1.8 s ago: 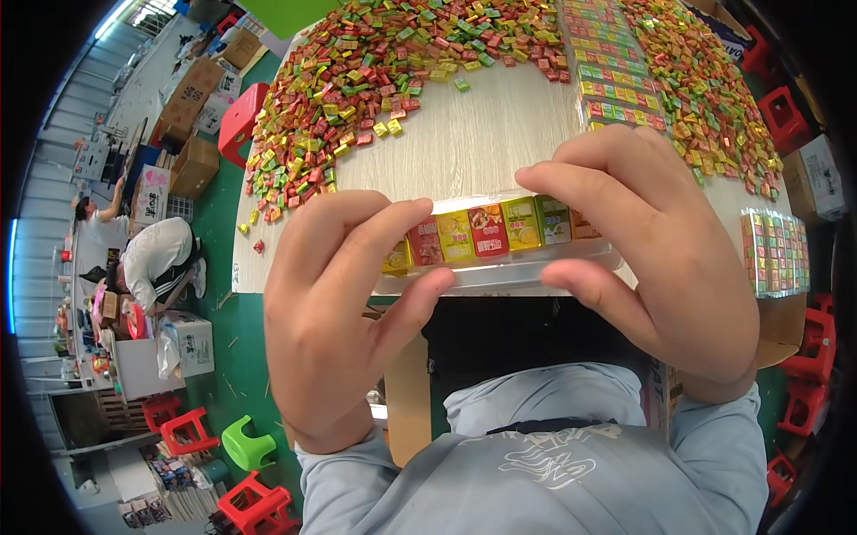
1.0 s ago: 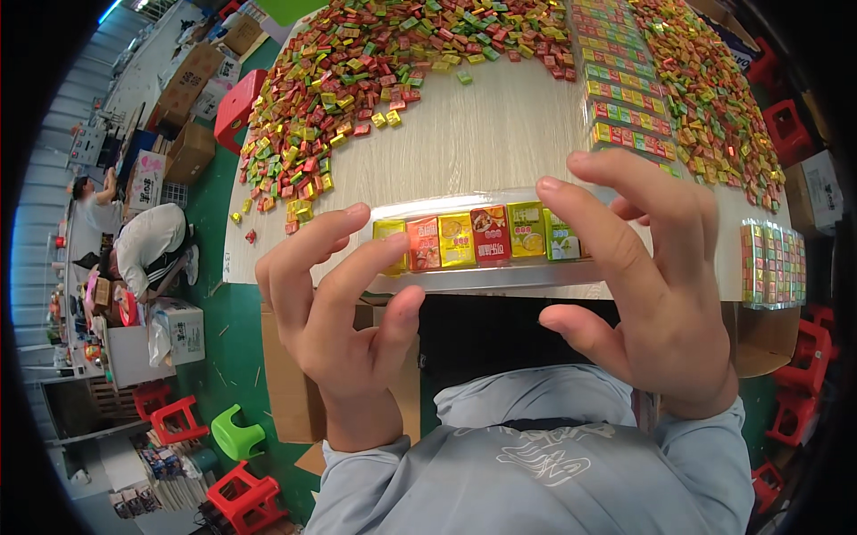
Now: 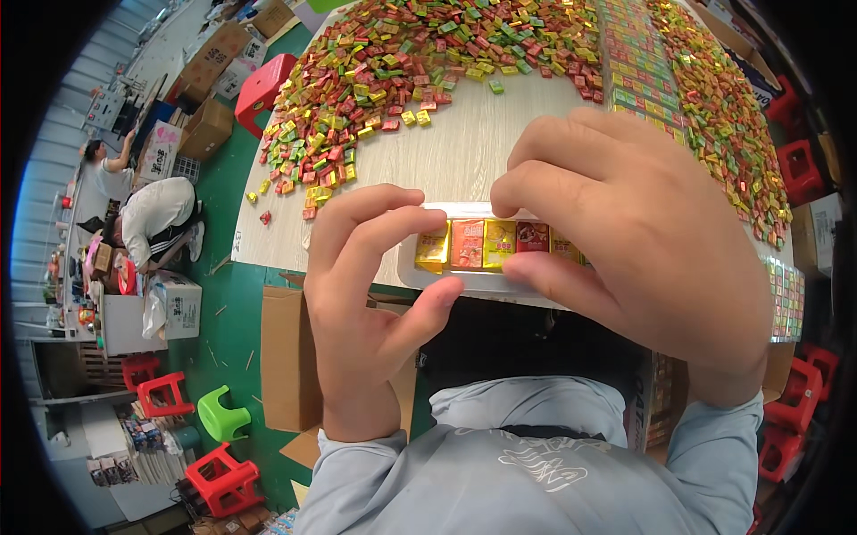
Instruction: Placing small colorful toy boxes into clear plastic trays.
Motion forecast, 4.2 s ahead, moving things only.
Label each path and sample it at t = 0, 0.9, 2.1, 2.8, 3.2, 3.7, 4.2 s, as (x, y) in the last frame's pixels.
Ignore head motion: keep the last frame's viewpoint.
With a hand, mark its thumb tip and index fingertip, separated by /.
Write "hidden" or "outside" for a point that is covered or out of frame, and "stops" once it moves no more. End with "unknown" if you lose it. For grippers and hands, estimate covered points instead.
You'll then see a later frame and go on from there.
row of colorful toy boxes: (532, 239) (470, 244) (519, 255) (519, 255) (519, 255) (519, 255) (519, 248)
small yellow toy box: (499, 242) hidden (566, 169) (622, 239) (624, 241) (619, 243) hidden
left hand: (463, 279)/(428, 213) (461, 278)/(437, 221) (442, 279)/(416, 249) (442, 275)/(404, 252) (419, 277)/(431, 199) (420, 275)/(442, 235) (401, 272)/(426, 187)
right hand: (537, 262)/(523, 215) (531, 262)/(532, 235) (597, 176)/(578, 158) (636, 239)/(637, 226) (638, 239)/(640, 232) (635, 250)/(637, 240) (636, 259)/(634, 236)

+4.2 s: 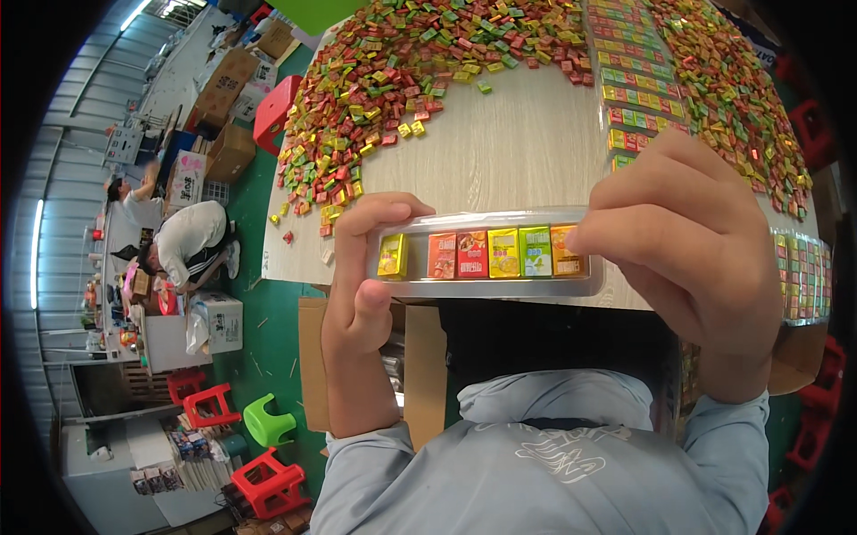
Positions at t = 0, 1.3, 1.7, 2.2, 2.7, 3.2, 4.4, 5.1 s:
stack of clear plastic trays: (485, 289) (485, 289) (485, 289) (494, 277) (410, 260) (400, 276) (380, 235) (332, 195)
clear plastic tray: (485, 254) (485, 254) (487, 250) (490, 243) (591, 214) (775, 284) (779, 278) (779, 278)
row of colorful toy boxes: (489, 253) (489, 238) (486, 241) (477, 240) (529, 203) (777, 278) stops
left hand: (372, 287)/(403, 204) (424, 278)/(408, 257) (424, 286)/(392, 212) (416, 273)/(376, 194) (357, 304)/(322, 199) (321, 273)/(309, 229) (421, 272)/(389, 236) (395, 229)/(349, 213)
right hand: (603, 256)/(590, 233) (594, 305)/(580, 273) (575, 293)/(586, 251) (535, 266)/(549, 222) (617, 265)/(649, 223) (787, 312)/(792, 315) (706, 291)/(731, 276) (649, 282)/(649, 269)

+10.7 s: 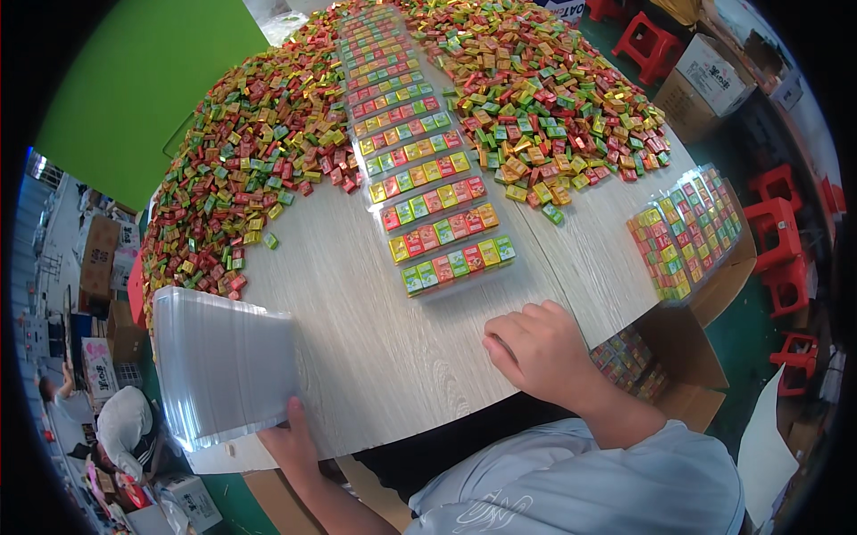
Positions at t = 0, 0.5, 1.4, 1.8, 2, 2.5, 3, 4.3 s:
stack of clear plastic trays: (224, 365) (223, 365) (224, 366) (224, 367) (223, 367) (223, 368) (225, 368) (260, 416)
left hand: (287, 399)/(256, 386) (288, 400)/(255, 385) (288, 397)/(261, 385) (289, 397)/(260, 386) (289, 397)/(260, 386) (288, 399)/(255, 386) (289, 400)/(258, 387) (269, 404)/(241, 372)
right hand: (492, 344)/(495, 337) (492, 344)/(496, 337) (492, 343)/(496, 337) (491, 344)/(497, 337) (492, 343)/(496, 336) (492, 343)/(497, 336) (493, 343)/(496, 336) (475, 344)/(490, 341)

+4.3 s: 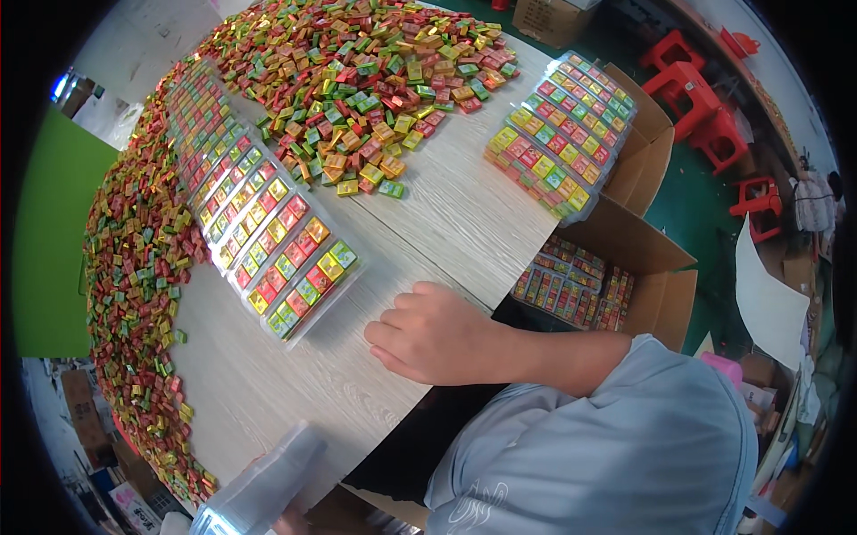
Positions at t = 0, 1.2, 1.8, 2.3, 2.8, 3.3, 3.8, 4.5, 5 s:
stack of clear plastic trays: (257, 488) (251, 490) (345, 482) (414, 468) (396, 469) stops
left hand: (262, 474)/(229, 456) (275, 492)/(235, 485) (346, 458)/(297, 428) (351, 456)/(328, 424) (360, 466)/(327, 428) (361, 467)/(329, 429) stops
right hand: (379, 351)/(391, 342) (380, 350)/(386, 339) (387, 346)/(391, 337) (402, 331)/(403, 329) (399, 332)/(400, 328) (395, 327)/(403, 323) stops

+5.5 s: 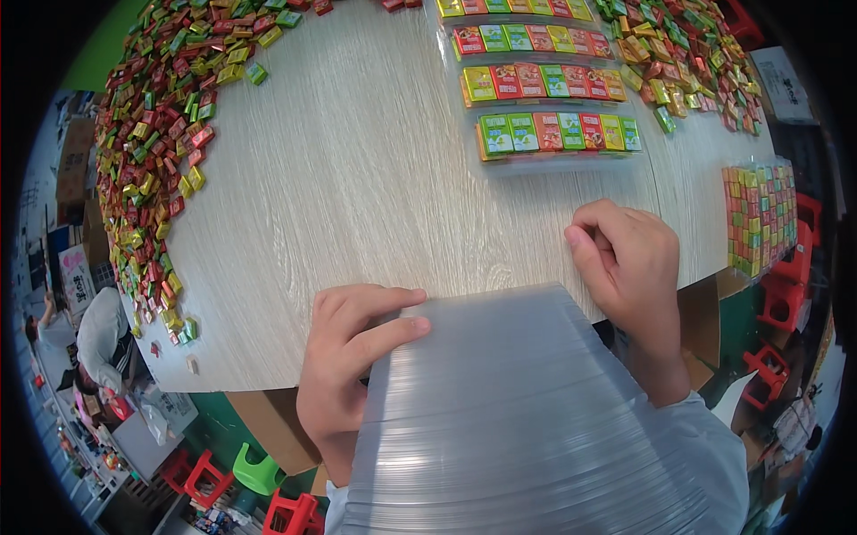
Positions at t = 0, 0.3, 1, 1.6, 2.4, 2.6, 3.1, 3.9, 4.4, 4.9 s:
right hand: (574, 231)/(584, 231) (574, 232)/(583, 231) (573, 231)/(583, 231) (574, 232)/(584, 232) (575, 233)/(583, 232) (571, 231)/(579, 230) (552, 236)/(566, 232) (551, 234)/(564, 228) stops

